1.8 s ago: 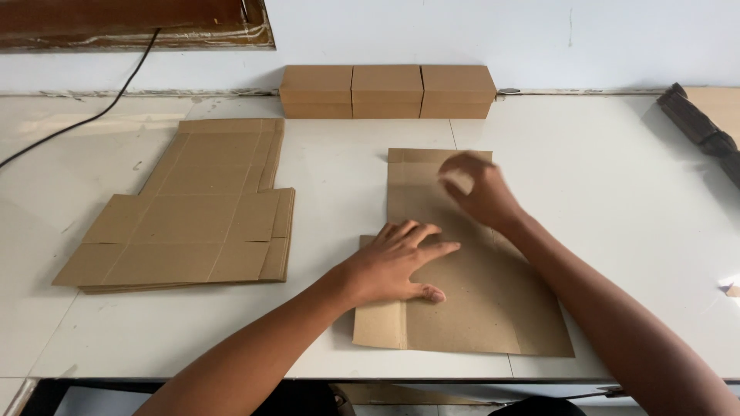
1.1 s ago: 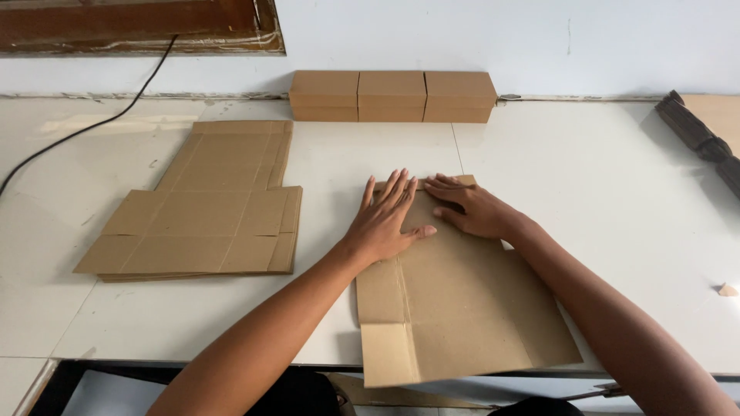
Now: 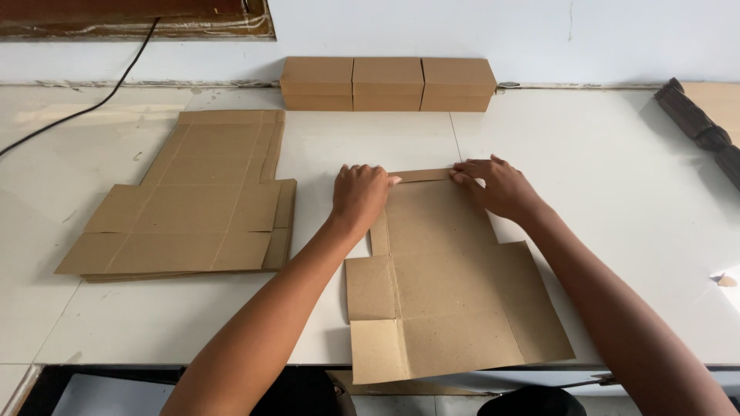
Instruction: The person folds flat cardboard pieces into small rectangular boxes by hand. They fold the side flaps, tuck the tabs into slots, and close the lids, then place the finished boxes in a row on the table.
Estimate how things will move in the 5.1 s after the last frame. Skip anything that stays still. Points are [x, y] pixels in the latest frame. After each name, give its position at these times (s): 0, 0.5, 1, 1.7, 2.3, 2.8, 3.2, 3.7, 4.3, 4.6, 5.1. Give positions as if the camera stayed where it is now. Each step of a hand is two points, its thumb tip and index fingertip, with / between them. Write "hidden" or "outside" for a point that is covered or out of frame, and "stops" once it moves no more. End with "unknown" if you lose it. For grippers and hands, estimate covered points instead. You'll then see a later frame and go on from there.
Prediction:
flat brown cardboard box blank: [444, 268] [444, 264] [427, 240] [427, 239] [429, 238] [429, 237] [429, 236] [430, 228] [425, 221] stops
left hand: [391, 178]/[381, 187] [391, 173]/[384, 171] [390, 217]/[407, 201] [425, 216]/[419, 190] [426, 206]/[421, 180] [396, 223]/[392, 184] [384, 213]/[387, 194] [368, 150]/[365, 155] [353, 215]/[334, 218] [387, 296]/[369, 269] [436, 333]/[415, 275]
right hand: [454, 177]/[454, 174] [455, 169]/[455, 148] [466, 202]/[457, 202] [421, 212]/[411, 193] [424, 212]/[426, 182] [428, 212]/[425, 182] [423, 213]/[420, 192] [437, 191]/[426, 160] [411, 219]/[403, 187] stops

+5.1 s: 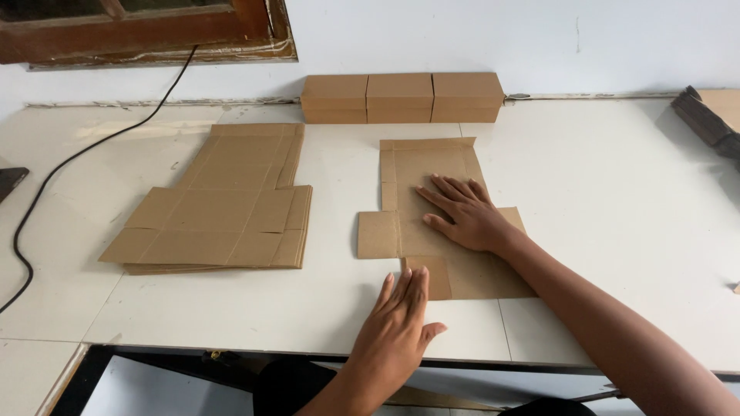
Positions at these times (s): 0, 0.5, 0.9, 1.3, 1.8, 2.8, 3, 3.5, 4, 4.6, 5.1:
left hand: [447, 329]/[427, 273] [412, 285]/[412, 268] [413, 282]/[430, 247] [415, 318]/[449, 277] [402, 211]/[371, 194] [418, 229]/[414, 208] [417, 212]/[411, 201] [412, 204]/[412, 174] [413, 206]/[409, 174] [417, 206]/[402, 161] [413, 208]/[406, 148]
right hand: [427, 217]/[417, 187] [423, 277]/[405, 212] [417, 288]/[403, 217] [414, 279]/[402, 215] [415, 277]/[402, 211] [427, 246]/[419, 199] [428, 239]/[418, 201] [407, 262]/[411, 202] [407, 267]/[402, 221] [404, 274]/[405, 236] [414, 265]/[404, 225]

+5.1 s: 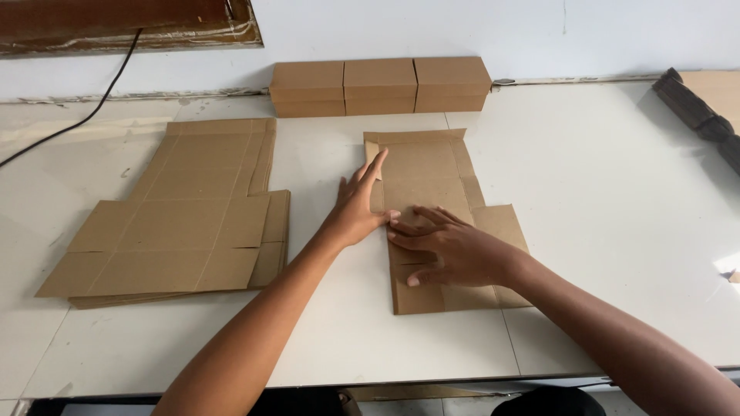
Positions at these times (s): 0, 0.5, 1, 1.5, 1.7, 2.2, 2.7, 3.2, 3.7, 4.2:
left hand: [396, 215]/[385, 149] [393, 214]/[380, 161] [394, 198]/[388, 184] [393, 204]/[387, 200] [382, 218]/[392, 200] [396, 208]/[396, 205] [380, 188]/[365, 173] [389, 192]/[387, 171] [393, 171]/[393, 153] [393, 163]/[348, 130]
right hand: [402, 283]/[388, 236] [418, 269]/[395, 226] [408, 272]/[387, 234] [418, 260]/[395, 239] [421, 252]/[400, 241] [405, 236]/[404, 235] [400, 240]/[383, 208] [398, 240]/[382, 218] stops

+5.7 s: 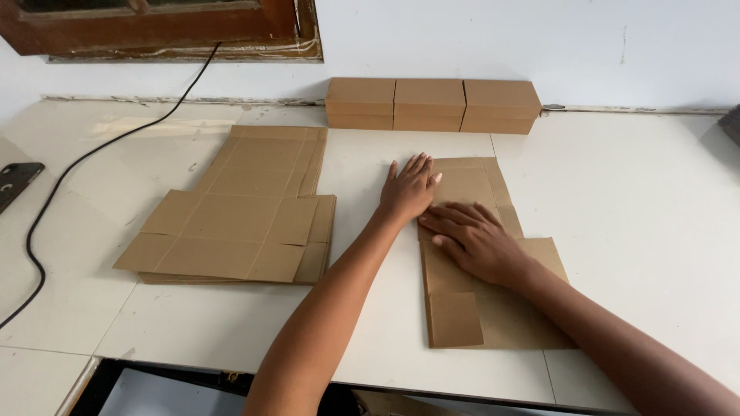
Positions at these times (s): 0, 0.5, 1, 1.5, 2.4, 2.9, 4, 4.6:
flat brown cardboard box blank: [472, 252] [482, 252] [480, 252] [480, 258] [475, 266] stops
left hand: [440, 173]/[431, 159] [447, 180]/[431, 159] [444, 183]/[431, 162] [448, 191]/[430, 165] [449, 198]/[448, 175] [448, 198]/[448, 177] [468, 190]/[468, 173] [463, 193]/[464, 180]
right hand: [429, 240]/[422, 219] [501, 187]/[523, 162] [478, 179]/[483, 159] [492, 178]/[497, 163] [492, 171]/[493, 154] [489, 166]/[485, 155] [478, 172]/[478, 172] [469, 171]/[469, 164]

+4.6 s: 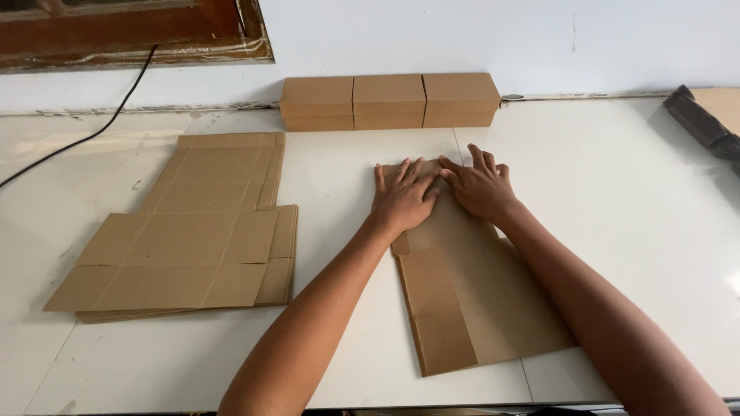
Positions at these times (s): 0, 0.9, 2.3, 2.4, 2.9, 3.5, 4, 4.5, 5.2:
flat brown cardboard box blank: [456, 260] [458, 258] [449, 262] [449, 262] [452, 261] [452, 263] [453, 262] [451, 265] [439, 249]
left hand: [439, 191]/[439, 176] [435, 189]/[438, 173] [437, 186]/[443, 173] [437, 188]/[444, 174] [453, 197]/[442, 171] [452, 199]/[441, 171] [461, 210]/[441, 172] [457, 210]/[442, 172] [439, 198]/[424, 163]
right hand: [444, 168]/[443, 161] [459, 189]/[446, 174] [463, 218]/[465, 212] [469, 224]/[469, 221] [475, 215]/[468, 202] [471, 221]/[461, 209] [466, 211]/[465, 207] [475, 244]/[479, 221] [472, 207]/[484, 219]

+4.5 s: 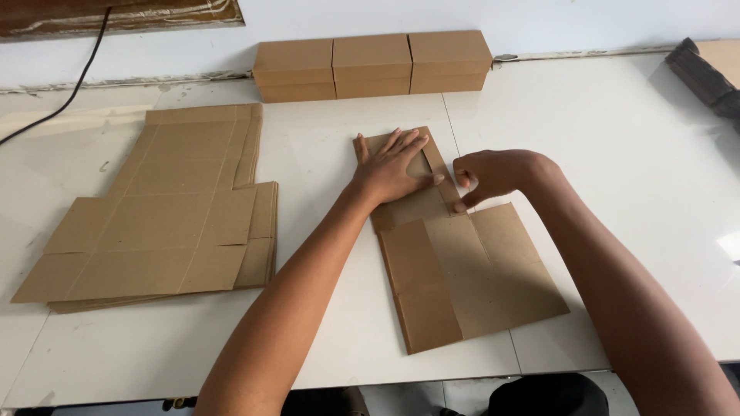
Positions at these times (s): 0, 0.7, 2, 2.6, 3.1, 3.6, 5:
flat brown cardboard box blank: [438, 233] [425, 218] [420, 221] [427, 218] [425, 216] [428, 214] [418, 217]
left hand: [443, 177]/[428, 138] [425, 164]/[409, 128] stops
right hand: [462, 211]/[467, 187] [457, 172]/[471, 184] [468, 259]/[487, 226] [513, 269]/[531, 246] [510, 287]/[525, 237] [508, 301]/[523, 236] [462, 258]/[456, 219]

